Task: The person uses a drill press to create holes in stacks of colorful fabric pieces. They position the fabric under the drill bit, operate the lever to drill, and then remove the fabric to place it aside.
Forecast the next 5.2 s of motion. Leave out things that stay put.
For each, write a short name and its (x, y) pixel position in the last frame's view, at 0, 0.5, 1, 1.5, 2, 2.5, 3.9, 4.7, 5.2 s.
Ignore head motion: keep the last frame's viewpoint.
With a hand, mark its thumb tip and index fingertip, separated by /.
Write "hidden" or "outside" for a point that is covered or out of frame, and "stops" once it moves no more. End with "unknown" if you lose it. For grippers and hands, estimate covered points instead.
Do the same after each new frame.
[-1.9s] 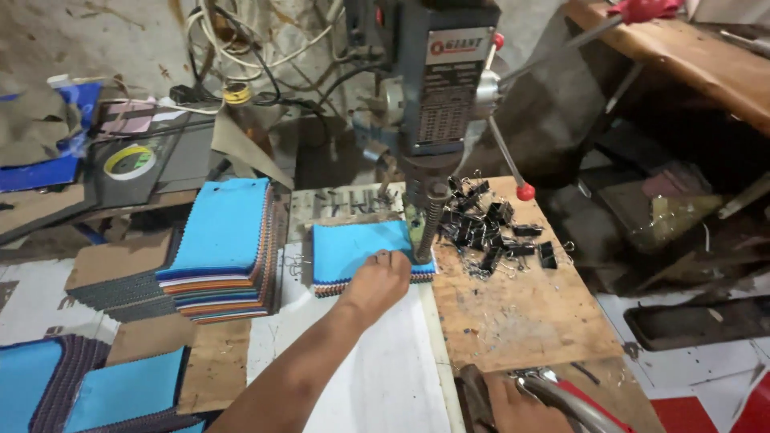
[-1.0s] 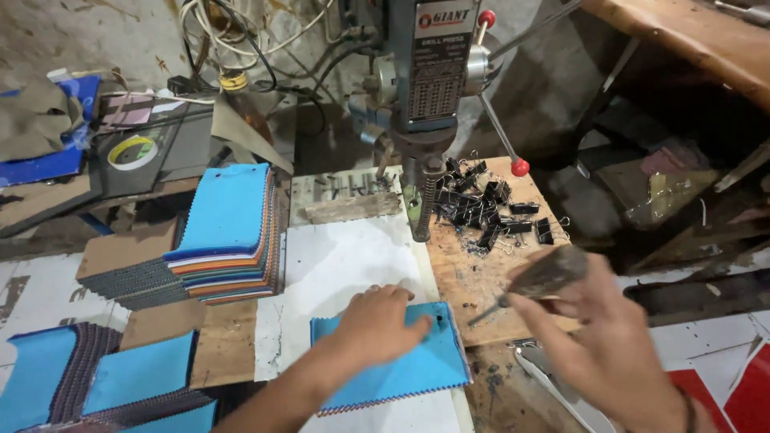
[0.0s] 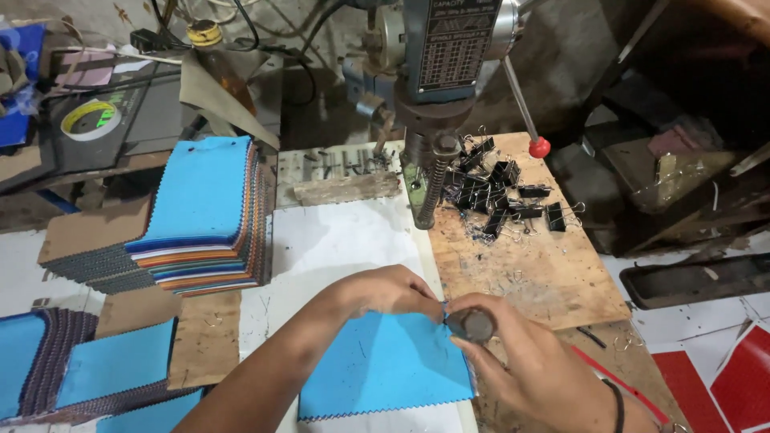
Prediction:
clipped fabric swatch stack with blue and green faces: (387, 363) (388, 362) (389, 358) (388, 360) (395, 358) (395, 361) (371, 307) (373, 396) (372, 414)
wooden-handled awl: (472, 325) (493, 338) (510, 357) (473, 400) stops
left hand: (446, 319)/(441, 320) (442, 317)/(440, 321) (442, 318)/(438, 309) (414, 316)/(406, 292) (343, 336)/(337, 317) (345, 373)/(334, 317) (284, 355)/(301, 319) (324, 358)/(303, 366) (363, 402)/(310, 389)
right hand: (457, 349)/(455, 305) (481, 361)/(482, 312) (501, 351)/(491, 306) (432, 316)/(418, 300) (434, 316)/(426, 299) (436, 317)/(430, 296) (446, 333)/(447, 308) (488, 394)/(480, 365) (459, 418)/(438, 385)

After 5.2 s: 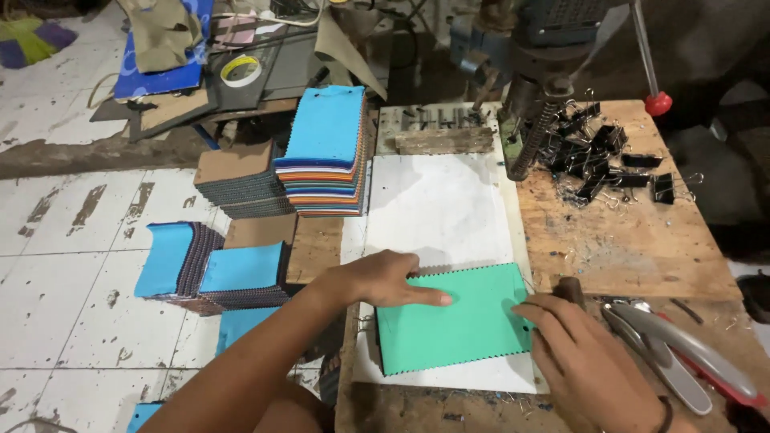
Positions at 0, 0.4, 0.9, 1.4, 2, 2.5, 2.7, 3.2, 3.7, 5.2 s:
clipped fabric swatch stack with blue and green faces: (455, 319) (452, 318) (446, 312) (447, 314) (446, 313) (449, 314) (449, 316) (448, 317) (444, 316) (465, 171)
left hand: (450, 303)/(405, 290) (447, 308)/(423, 272) (393, 339)/(397, 331) (372, 331)/(366, 327) (377, 319)/(366, 326) (399, 280)/(357, 291) (400, 286)/(361, 291) (394, 291)/(370, 295) (375, 292)/(366, 281) (412, 147)/(398, 146)
right hand: (533, 340)/(516, 310) (529, 341)/(516, 312) (529, 347)/(516, 331) (507, 285)/(526, 307) (501, 284)/(518, 277) (508, 281)/(527, 275) (503, 281)/(525, 274) (502, 280)/(523, 274) (505, 280)/(518, 275) (539, 164)/(535, 166)

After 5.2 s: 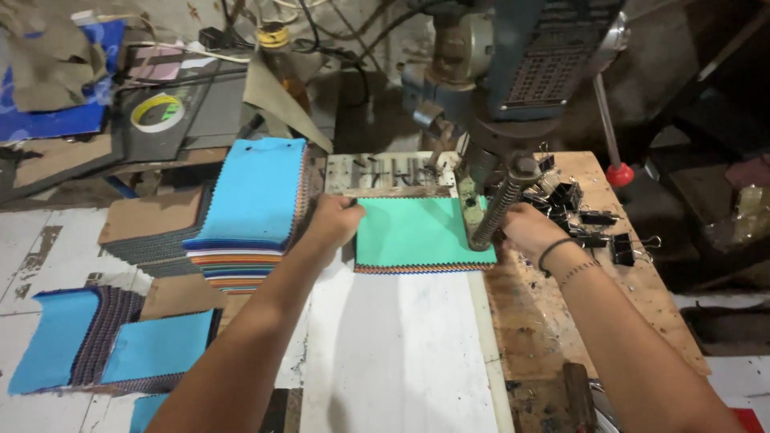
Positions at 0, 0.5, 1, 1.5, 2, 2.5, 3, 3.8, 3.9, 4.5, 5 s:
left hand: (361, 208)/(345, 205) (365, 213)/(345, 204) (360, 215)/(336, 202) (361, 213)/(341, 206) (359, 213)/(343, 207) (359, 216)/(345, 211) (359, 213)/(344, 206) (370, 272)/(368, 246) (366, 270)/(370, 249) (465, 270)/(455, 210) (470, 268)/(453, 213)
right hand: (498, 226)/(494, 225) (493, 218)/(489, 222) (492, 219)/(487, 225) (490, 222)/(488, 227) (482, 234)/(491, 235) (482, 235)/(483, 235) (487, 238)/(492, 234) (488, 238)/(488, 234) (494, 239)/(499, 234) (488, 235)/(486, 232) (764, 124)/(710, 142)

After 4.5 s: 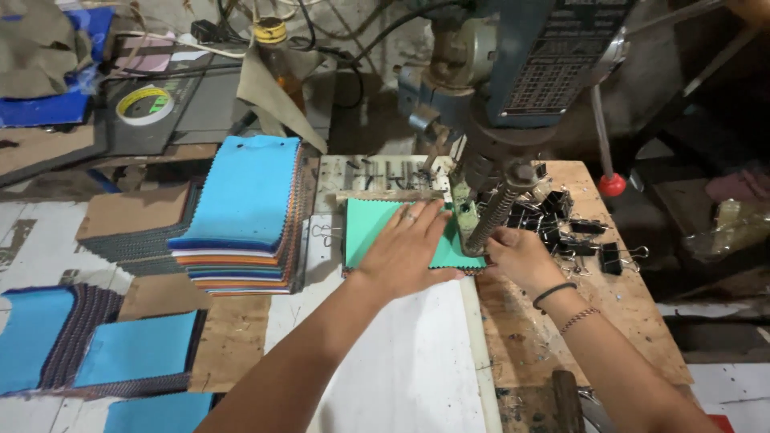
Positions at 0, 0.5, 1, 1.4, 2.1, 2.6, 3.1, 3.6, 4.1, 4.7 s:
clipped fabric swatch stack with blue and green faces: (409, 236) (412, 233) (410, 234) (411, 237) (413, 236) (413, 236) (412, 236) (414, 236) (439, 234) (439, 234)
drill press feed lever with red knobs: (614, 54) (613, 47) (645, 73) (623, 96) (601, 99) (598, 95) (598, 90) (599, 76) (578, 64) (615, 36)
left hand: (457, 275)/(448, 214) (462, 273)/(446, 217) (463, 272)/(445, 215) (463, 274)/(446, 212) (462, 275)/(446, 213) (461, 274)/(446, 214) (462, 275)/(448, 214) (463, 274)/(448, 212) (488, 241)/(491, 210) (745, 3)/(745, 2)
right hand: (480, 240)/(478, 237) (752, 138)/(701, 155) (702, 111)/(685, 151) (657, 141)/(645, 176) (594, 155)/(609, 173) (580, 164)/(602, 127) (573, 159)/(590, 145) (572, 152)/(580, 147) (562, 155)/(570, 132) (564, 166)/(578, 166)

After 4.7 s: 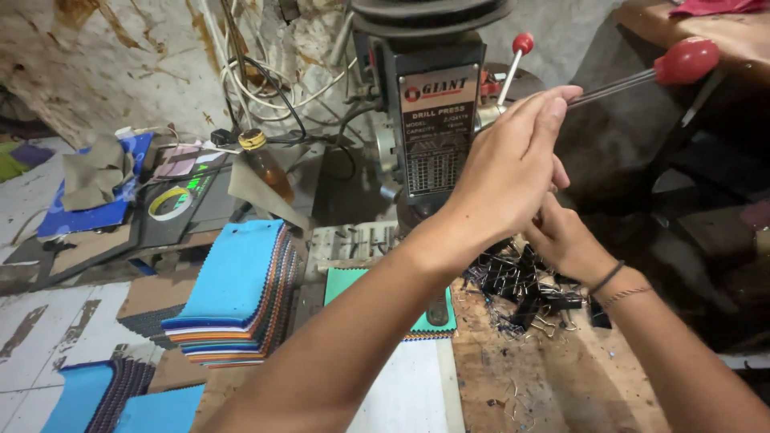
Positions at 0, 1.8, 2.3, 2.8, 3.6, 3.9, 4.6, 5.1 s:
drill press feed lever with red knobs: (529, 111) hidden hidden (549, 140) stops
left hand: (557, 103)/(584, 91) (421, 296)/(415, 287) (419, 296)/(414, 285) (419, 298)/(419, 280) stops

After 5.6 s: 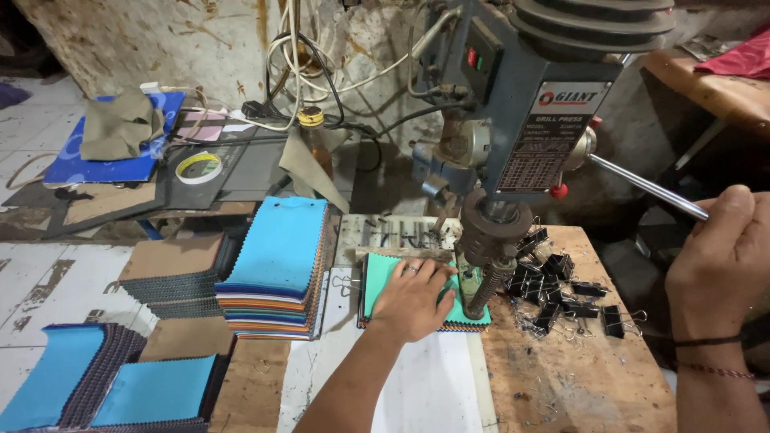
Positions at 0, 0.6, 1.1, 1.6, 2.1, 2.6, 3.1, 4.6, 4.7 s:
drill press feed lever with red knobs: (608, 165) (604, 168) (605, 169) (608, 165) (602, 166) (598, 171) (596, 173) (587, 177) (588, 177)
right hand: (749, 190)/(701, 219) (735, 207)/(685, 231) (717, 215)/(675, 234) (662, 172)/(682, 251) (635, 180)/(651, 231) (632, 187)/(633, 236) (627, 192)/(627, 240) (611, 197)/(616, 250) (612, 198)/(613, 251)

